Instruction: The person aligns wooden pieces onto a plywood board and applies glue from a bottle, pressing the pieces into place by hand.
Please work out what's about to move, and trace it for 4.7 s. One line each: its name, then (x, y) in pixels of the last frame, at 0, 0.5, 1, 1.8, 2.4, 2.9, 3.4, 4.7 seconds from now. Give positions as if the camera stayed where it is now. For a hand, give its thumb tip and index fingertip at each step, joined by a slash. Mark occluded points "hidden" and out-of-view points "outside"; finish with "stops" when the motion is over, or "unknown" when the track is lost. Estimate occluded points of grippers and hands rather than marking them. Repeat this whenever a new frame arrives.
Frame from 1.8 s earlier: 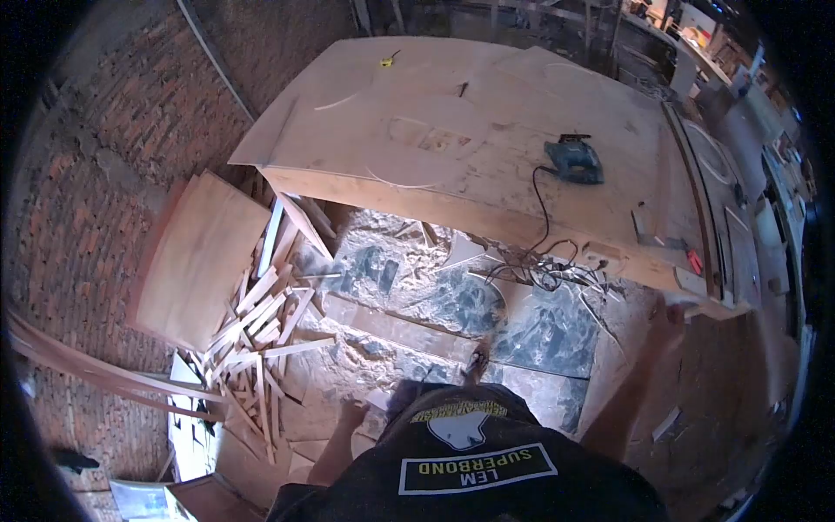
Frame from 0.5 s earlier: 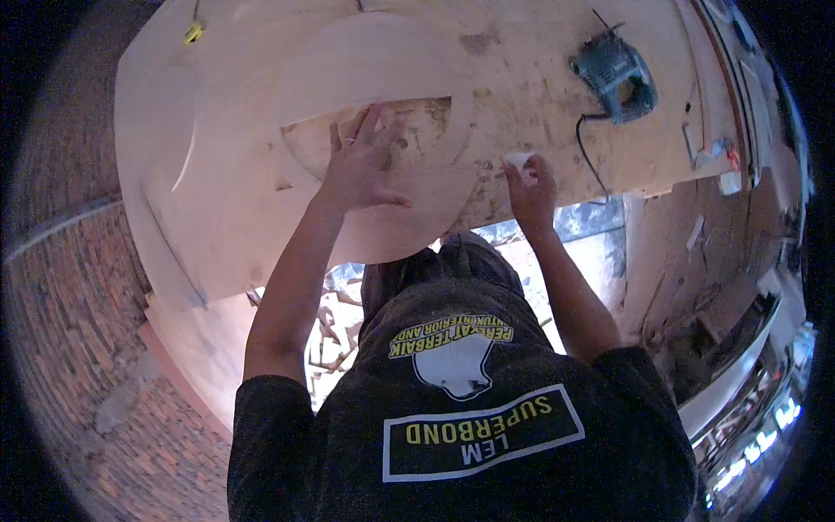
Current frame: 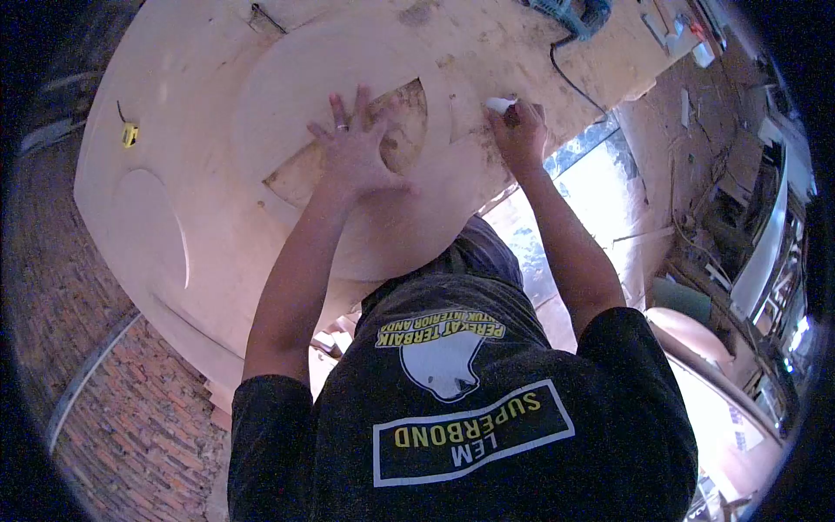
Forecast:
solid half-round plywood piece: (398, 224) (398, 224) (400, 228) (404, 228) (403, 219) (413, 210) (426, 204) (412, 225)
round plywood piece with two cutouts: (333, 102) (327, 114) (338, 105) (324, 110) (320, 115) (319, 114) (330, 108) (329, 110)
left hand: (410, 193)/(394, 99) (404, 190)/(378, 93) (406, 187)/(380, 93) (399, 189)/(378, 97) (393, 124)/(384, 93) (406, 144)/(380, 94) (395, 128)/(377, 90) (398, 190)/(379, 95)
right hand: (488, 113)/(507, 111) (491, 159)/(508, 124) (451, 242)/(431, 204) (464, 199)/(474, 153) (459, 169)/(468, 135) (461, 168)/(467, 133) (463, 169)/(471, 135) (498, 153)/(519, 140)

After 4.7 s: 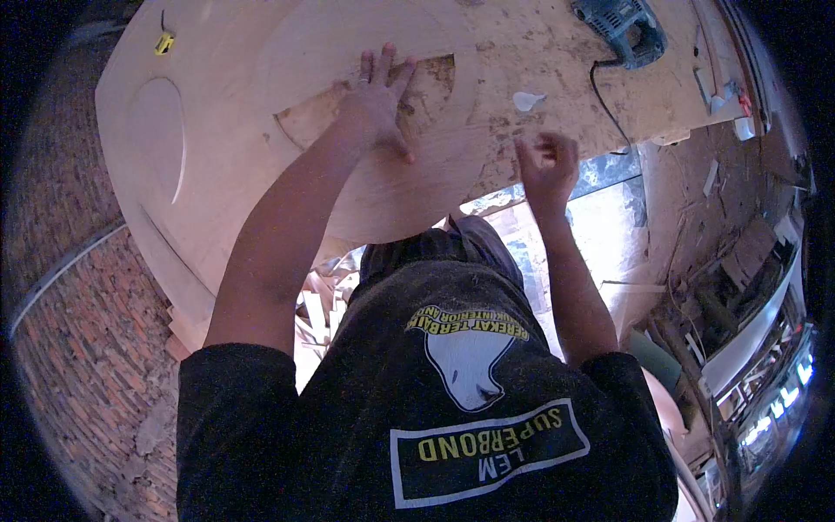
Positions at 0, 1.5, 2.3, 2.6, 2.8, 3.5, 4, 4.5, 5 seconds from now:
small white glue bottle: (526, 100) (536, 108) (512, 156) (491, 177) (482, 177) (474, 170) (475, 170) (477, 170) (482, 168)
left hand: (403, 156)/(411, 60) (444, 170)/(467, 87) (444, 170)/(460, 99) stops
right hand: (512, 145)/(536, 139) (521, 112)/(537, 115) (503, 164)/(513, 159) (491, 189)/(500, 187) (479, 186)/(490, 184) (473, 180)/(486, 182) (474, 180)/(486, 182) (479, 181)/(487, 176) (483, 180)/(491, 176)

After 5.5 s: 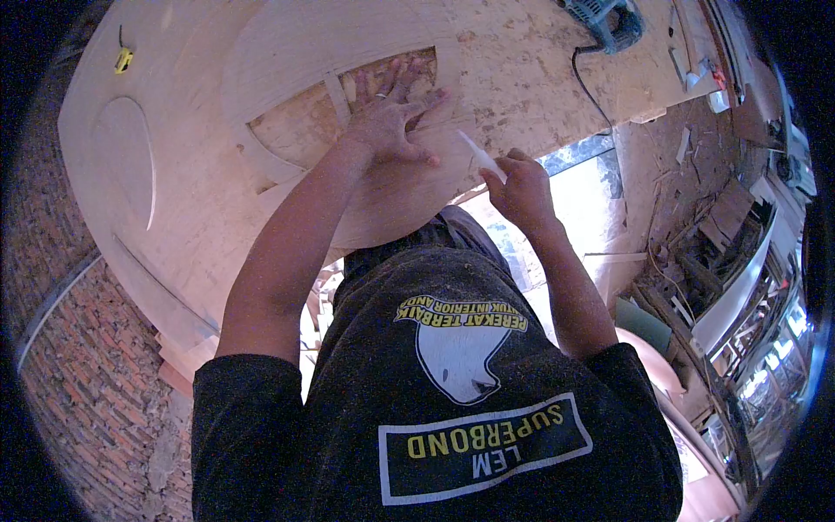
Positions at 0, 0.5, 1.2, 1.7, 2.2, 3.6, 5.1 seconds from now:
small white glue bottle: (487, 161) (488, 160) (480, 162) (480, 161) (525, 140) (532, 89) (532, 89)
right hand: (487, 171)/(494, 171) (489, 172)/(496, 170) (480, 173)/(488, 168) (481, 173)/(490, 169) (515, 150)/(520, 144) (438, 55)/(440, 48) (373, 155)/(378, 149)

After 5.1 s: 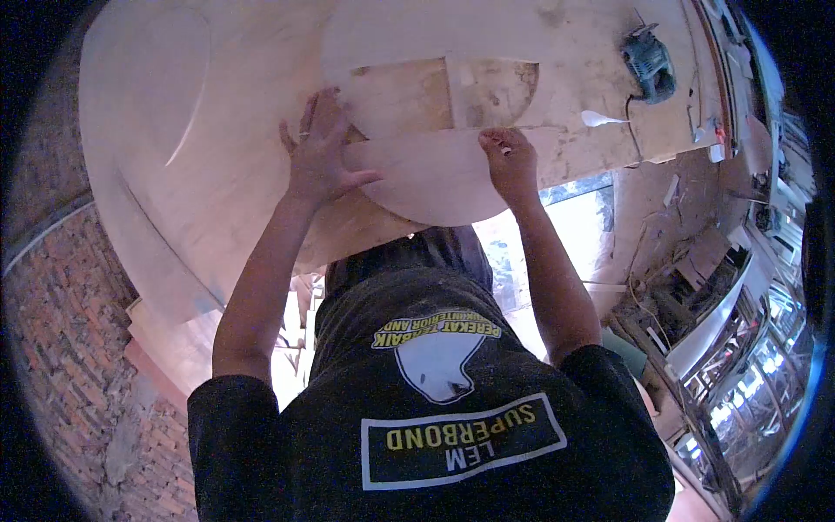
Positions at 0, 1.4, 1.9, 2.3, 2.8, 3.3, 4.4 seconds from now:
left hand: (379, 175)/(353, 101) (383, 173)/(381, 114) stops
right hand: (481, 137)/(484, 133) (388, 160)/(381, 140) (376, 170)/(371, 141) (386, 171)/(388, 137) (377, 173)/(374, 141) (411, 173)/(403, 147) (569, 123)/(577, 131)

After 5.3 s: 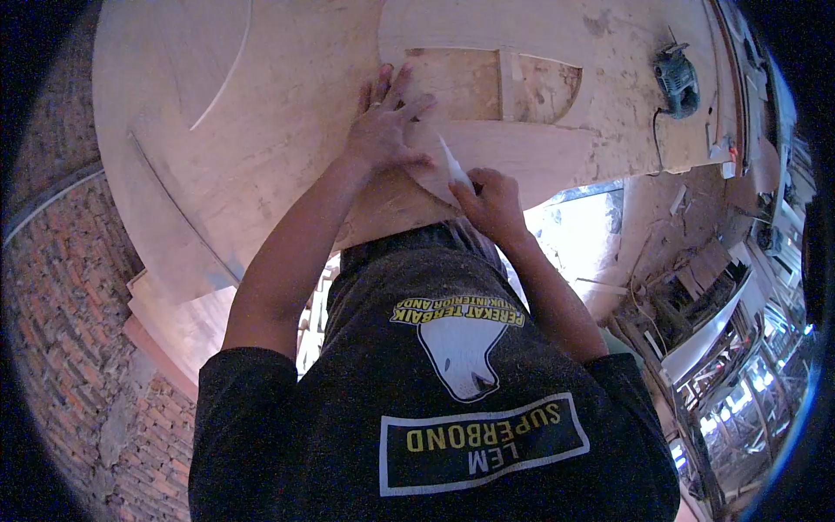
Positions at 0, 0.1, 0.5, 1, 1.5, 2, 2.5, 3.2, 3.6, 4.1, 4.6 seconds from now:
small white glue bottle: (457, 171) (456, 171) (449, 167) (450, 167) (450, 166) (456, 166) (463, 166) (471, 166) (475, 167) (465, 167) (474, 167)
right hand: (454, 185)/(468, 187) (452, 183)/(467, 185) (447, 181)/(461, 184) (447, 180)/(461, 182) (448, 180)/(462, 181) (452, 178)/(466, 181) (460, 178)/(471, 179) (469, 178)/(480, 180) (473, 178)/(482, 181) (463, 179)/(475, 180) (472, 179)/(482, 180)

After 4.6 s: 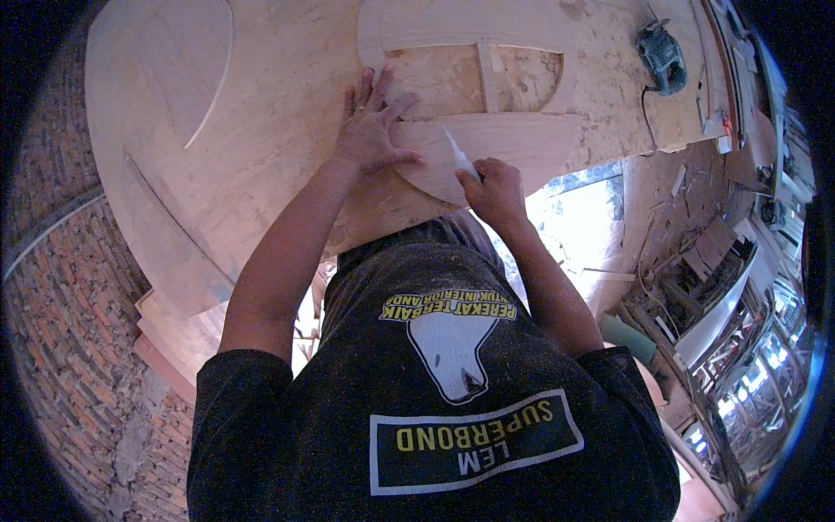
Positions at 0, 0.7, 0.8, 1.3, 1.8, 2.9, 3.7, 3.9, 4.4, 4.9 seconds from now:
small white glue bottle: (462, 161) (525, 165) (553, 163) (629, 103) stops
right hand: (460, 173)/(471, 173) (514, 176)/(521, 170) (542, 171)/(549, 165) (624, 107)/(633, 103) (675, 132)/(679, 132) (529, 126)/(530, 122) (496, 137)/(494, 111) (496, 146)/(494, 119) (494, 147)/(491, 121) (500, 140)/(498, 115)

